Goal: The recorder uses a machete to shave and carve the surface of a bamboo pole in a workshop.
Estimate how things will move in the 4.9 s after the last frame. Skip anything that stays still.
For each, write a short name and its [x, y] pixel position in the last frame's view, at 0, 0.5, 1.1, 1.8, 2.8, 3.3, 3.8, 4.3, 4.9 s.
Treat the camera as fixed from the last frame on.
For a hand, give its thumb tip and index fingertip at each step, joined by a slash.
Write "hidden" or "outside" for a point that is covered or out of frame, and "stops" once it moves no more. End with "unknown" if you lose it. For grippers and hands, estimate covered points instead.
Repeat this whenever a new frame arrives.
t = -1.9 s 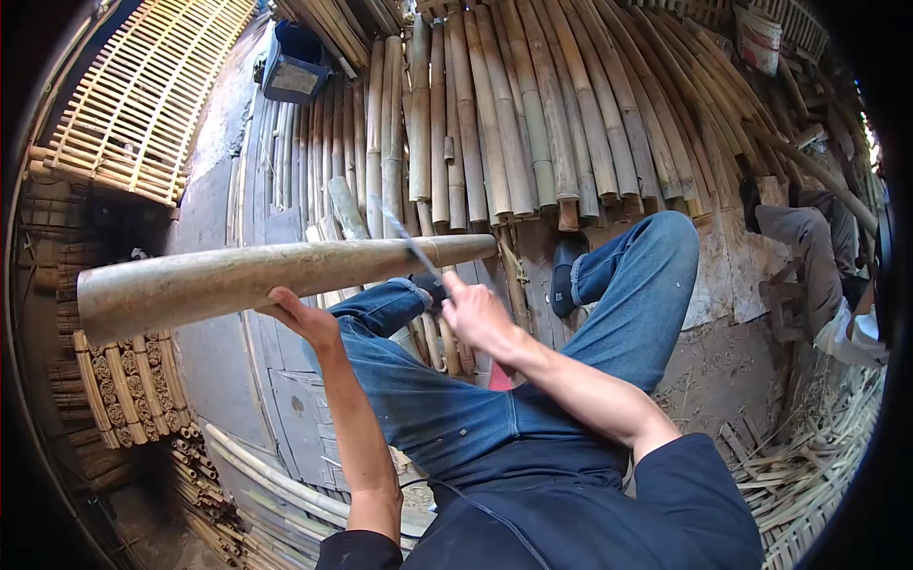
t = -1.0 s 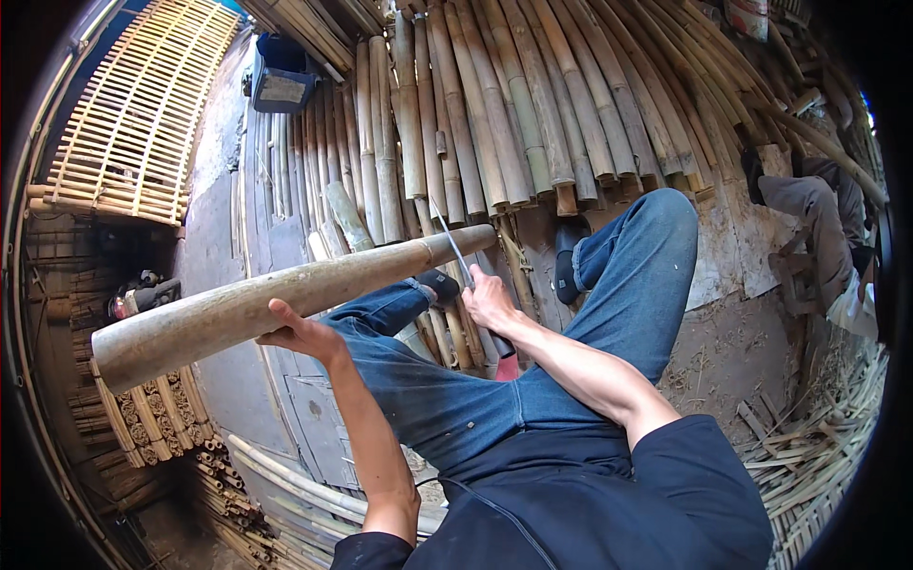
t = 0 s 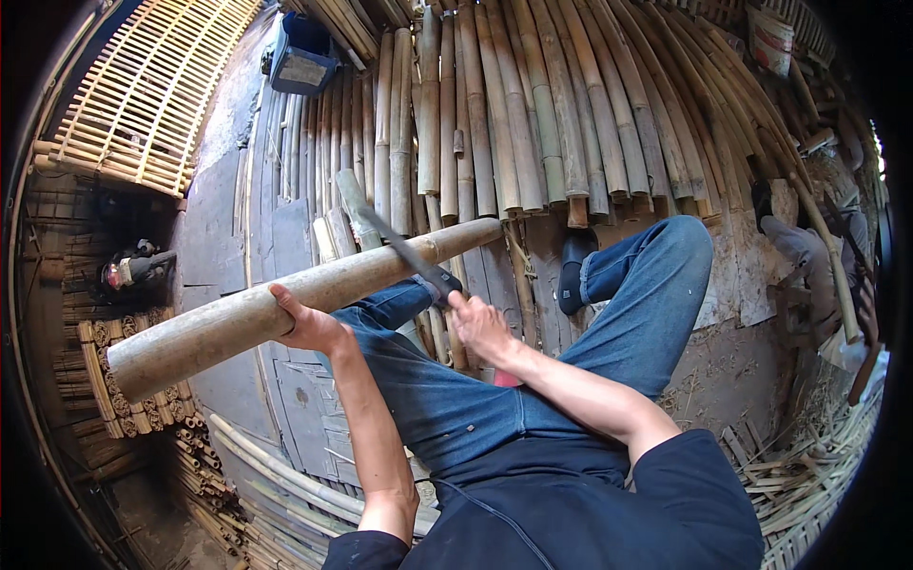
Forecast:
machete: [414, 259] [456, 254] [434, 263] [427, 253] [453, 246] [415, 250] [424, 262] [474, 258] [441, 259]
left hand: [276, 288]/[256, 303] [297, 287]/[270, 294] [283, 276]/[271, 305] [312, 269]/[281, 286] [308, 273]/[280, 278] [315, 264]/[283, 274] [322, 265]/[288, 279] [308, 271]/[275, 293] [314, 274]/[290, 278]
right hand: [456, 312]/[458, 302] [475, 304]/[482, 287] [463, 308]/[471, 307] [462, 308]/[469, 302] [465, 285]/[475, 280] [447, 307]/[452, 295] [454, 313]/[460, 306] [478, 300]/[487, 286] [469, 296]/[484, 312]

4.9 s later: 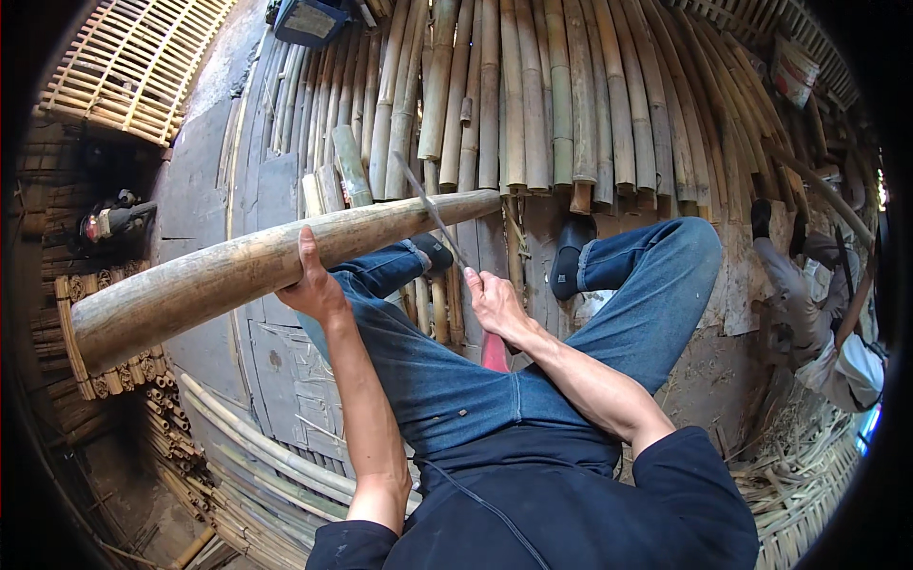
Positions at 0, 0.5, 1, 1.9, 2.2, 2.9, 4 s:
machete: [442, 228] [437, 223] [465, 221] [434, 232] [454, 221] [504, 244] [546, 281]
weathered tan bamboo pole: [292, 256] [294, 254] [300, 261] [289, 252] [292, 262] [281, 243] [342, 326]
left hand: [307, 232]/[278, 236] [294, 231]/[279, 240] [297, 250]/[278, 255] [304, 245]/[274, 248] [296, 249]/[266, 263] [277, 229]/[258, 229] [324, 383]/[349, 387]
right hand: [469, 270]/[481, 288] [467, 265]/[482, 282] [473, 255]/[484, 275] [467, 276]/[473, 285] [473, 255]/[483, 272] [496, 262]/[492, 267] [533, 268]/[535, 270]

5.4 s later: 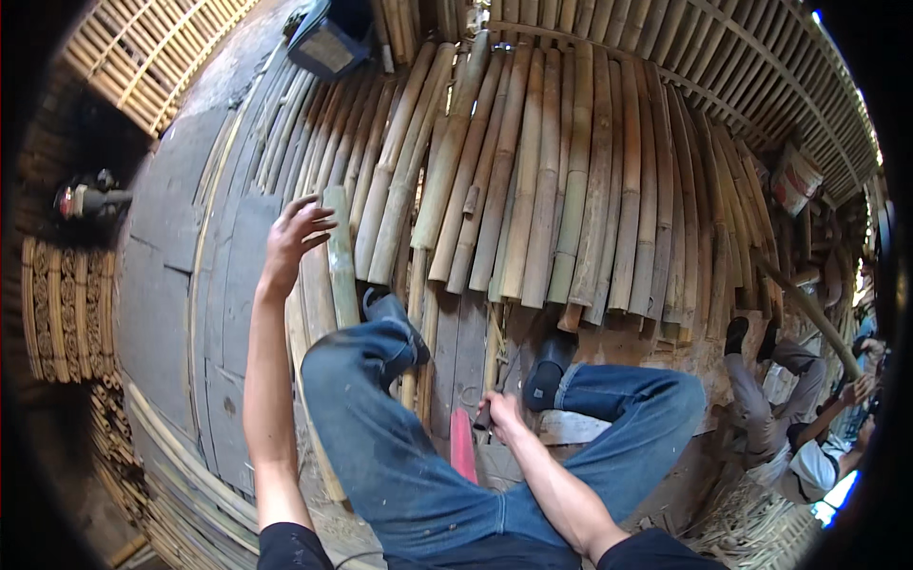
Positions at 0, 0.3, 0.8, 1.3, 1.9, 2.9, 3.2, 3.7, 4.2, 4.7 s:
machete: [495, 392] [503, 376] [499, 380] [493, 380] [505, 381] [500, 373] [503, 377] [415, 360] [408, 351] [446, 352]
yellow-green bamboo pole: [447, 145] [447, 145] [439, 140] [321, 140] [215, 416] [210, 335] [213, 352] [211, 316] [222, 348] [228, 355]
left hand: [305, 210]/[317, 198] [430, 242]/[410, 218] [422, 237]/[389, 230] [226, 168]/[156, 177] unknown
right hand: [488, 393]/[485, 397] [475, 400]/[483, 401] [467, 405]/[477, 406] [468, 391]/[470, 395] [487, 391]/[486, 396] [498, 380]/[497, 379] [485, 391]/[485, 398] [439, 431]/[447, 399] [430, 410]/[438, 385] [451, 385]/[458, 387]

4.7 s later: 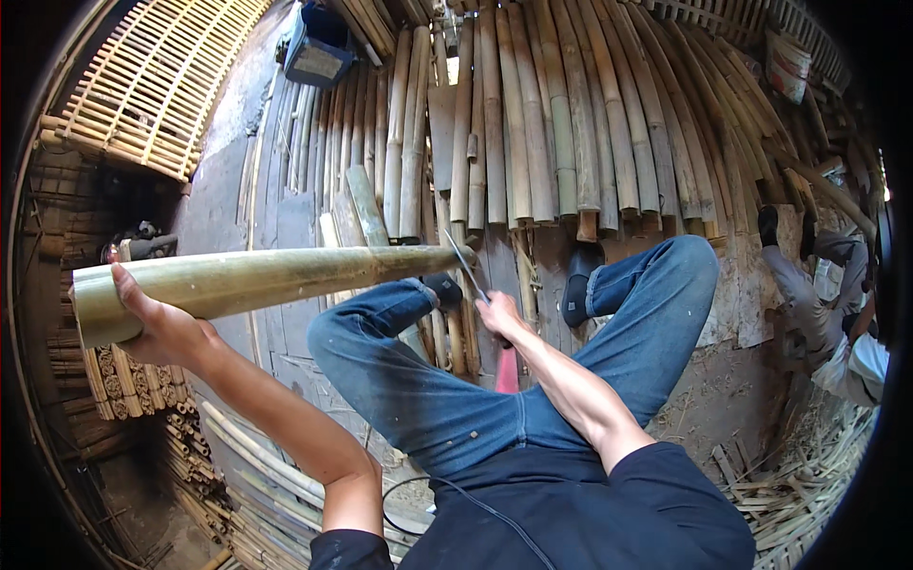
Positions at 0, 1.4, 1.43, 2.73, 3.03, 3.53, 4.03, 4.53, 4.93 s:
machete: [468, 271] [490, 292] [492, 293] [343, 288] [399, 280] [411, 269] [359, 273] [451, 240] [475, 259]
yellow-green bamboo pole: [271, 276] [253, 275] [253, 276] [246, 281] [241, 283] [243, 287] [237, 283] [254, 289] [260, 289]
left hand: [120, 261]/[104, 293] [124, 260]/[106, 284] [124, 263]/[107, 288] [127, 271]/[125, 282] [126, 266]/[118, 286] [129, 265]/[118, 293] [135, 263]/[122, 291] [162, 281]/[151, 280] [275, 275]/[252, 251]
right hand: [478, 300]/[487, 303] [478, 304]/[483, 311] [480, 304]/[485, 312] [412, 380]/[407, 339] [435, 348]/[434, 322] [427, 325]/[427, 304] [406, 349]/[404, 316] [469, 303]/[473, 283] [480, 311]/[487, 326]

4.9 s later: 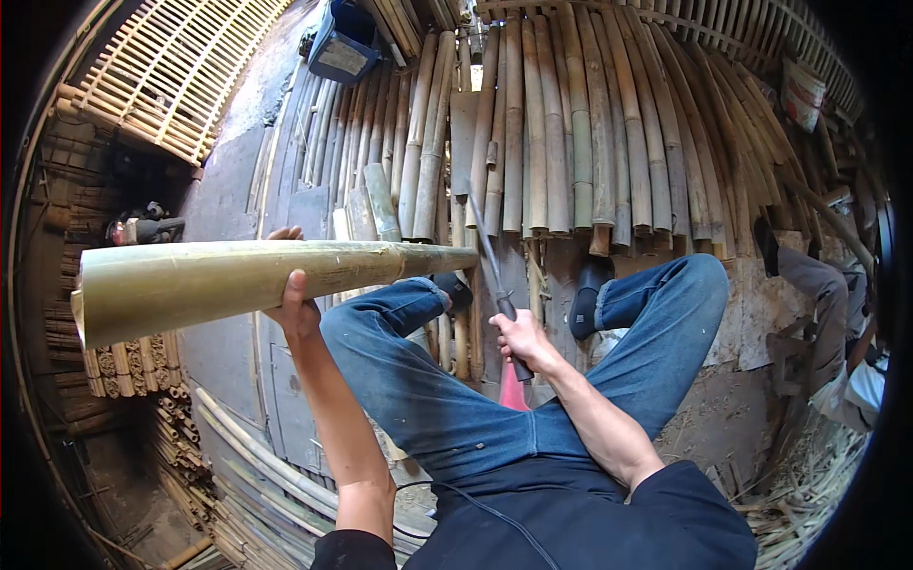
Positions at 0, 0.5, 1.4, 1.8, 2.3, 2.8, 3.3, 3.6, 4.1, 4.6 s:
machete: [492, 264] [460, 257] [458, 261] [468, 274] [460, 286] [477, 293] [451, 279] [402, 284] [437, 283] [472, 280]
yellow-green bamboo pole: [278, 274] [296, 293] [291, 316] [286, 313] stops
left hand: [296, 260]/[272, 234] [241, 298]/[237, 271] [217, 307]/[202, 313] [222, 302]/[197, 314] [227, 286]/[196, 305] [234, 281]/[205, 303] [233, 289]/[206, 306] [236, 290]/[209, 306] [237, 285]/[209, 301] [245, 310]/[222, 290]
right hand: [494, 316]/[499, 331] [483, 326]/[494, 334] [487, 322]/[497, 323] [478, 333]/[484, 334] [459, 340]/[468, 342] [463, 336]/[474, 336] [456, 335]/[466, 332] [438, 362]/[447, 363] [452, 353]/[462, 354] [464, 333]/[474, 333]

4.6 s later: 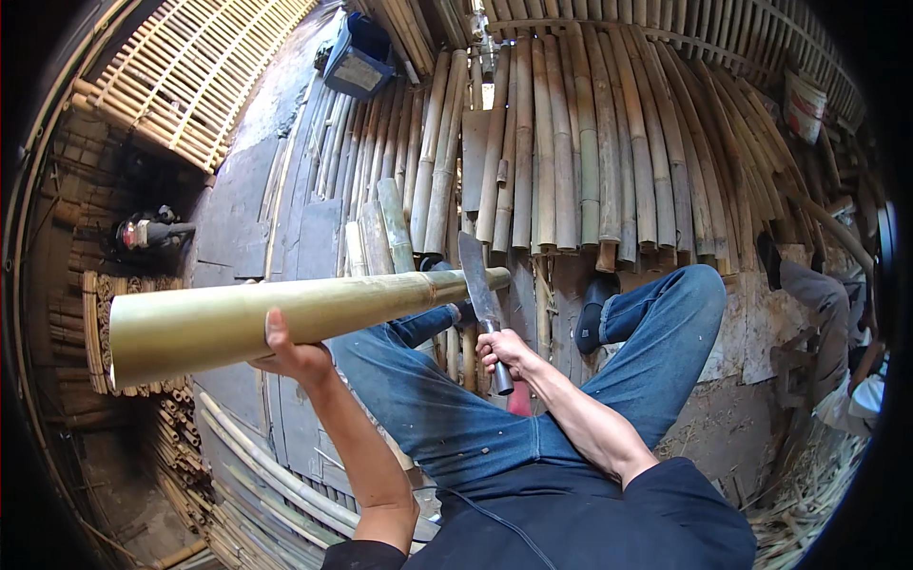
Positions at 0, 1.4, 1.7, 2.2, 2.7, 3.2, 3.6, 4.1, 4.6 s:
machete: [482, 292] [430, 286] [456, 275] [446, 262] [420, 290] [406, 293] [419, 288] [418, 289] [493, 298]
left hand: [268, 309]/[244, 290] [303, 320]/[262, 265] [299, 334]/[254, 264] [288, 341]/[250, 269] [281, 360]/[242, 292] [266, 311]/[249, 287] [266, 284]/[240, 303] [256, 275]/[244, 325] [262, 294]/[244, 307]
right hand: [474, 343]/[483, 343] [459, 372]/[475, 372] [473, 359]/[483, 360] [490, 343]/[501, 328] [470, 357]/[476, 337] [456, 366]/[461, 344] [457, 367]/[461, 348] [453, 368]/[458, 348] [496, 329]/[497, 336]

